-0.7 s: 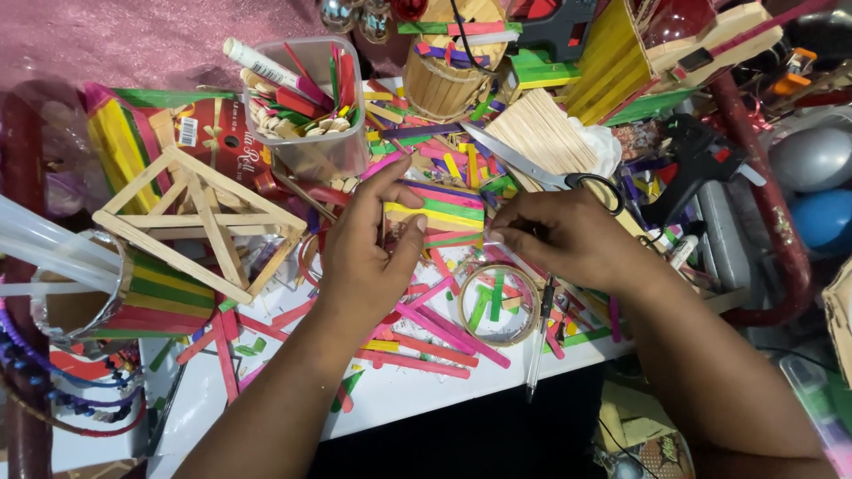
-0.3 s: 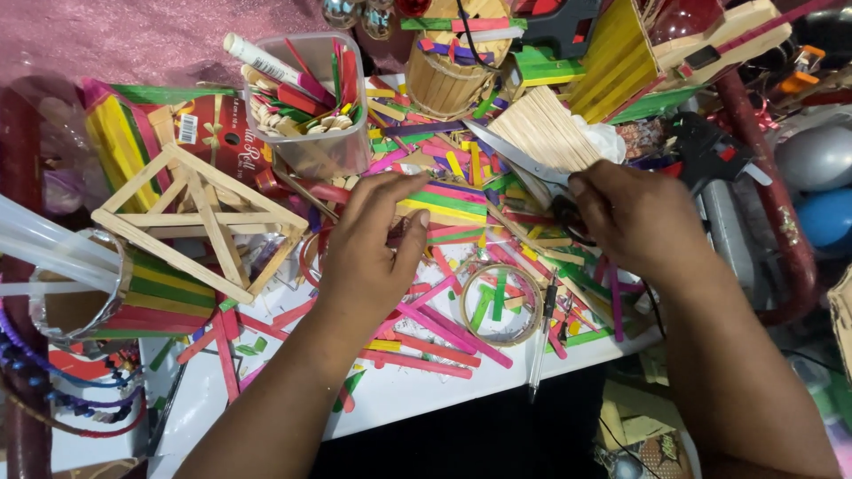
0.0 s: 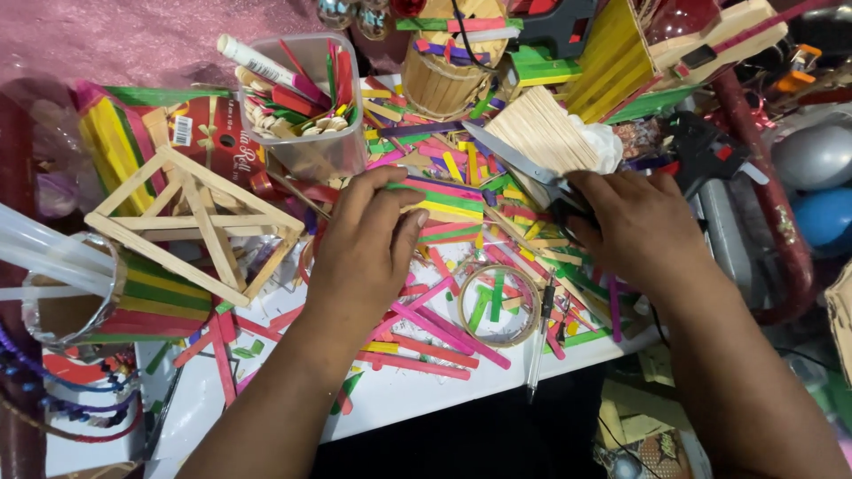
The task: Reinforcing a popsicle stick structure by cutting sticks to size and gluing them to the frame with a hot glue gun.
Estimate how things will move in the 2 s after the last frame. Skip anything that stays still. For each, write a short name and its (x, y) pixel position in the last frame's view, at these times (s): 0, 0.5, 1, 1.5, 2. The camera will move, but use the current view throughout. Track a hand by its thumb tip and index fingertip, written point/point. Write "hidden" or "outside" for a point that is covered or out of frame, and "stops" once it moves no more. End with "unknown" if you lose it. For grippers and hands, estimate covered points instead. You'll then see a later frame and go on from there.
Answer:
black-handled scissors: (549, 180) (608, 204) (521, 251) (550, 223) (522, 259)
multicolored striped popsicle stick structure: (441, 210) (432, 188) stops
plain wooden popsicle stick: hidden (458, 211) (457, 218) (462, 219) (466, 263)
left hand: (417, 213)/(419, 198) (418, 219)/(421, 217) (419, 233)/(423, 226) (427, 236)/(433, 232) (464, 256)/(445, 206)
right hand: (573, 226)/(575, 180) (592, 289)/(580, 219) (496, 330)/(508, 260) (511, 288)/(524, 238) (486, 308)/(495, 264)

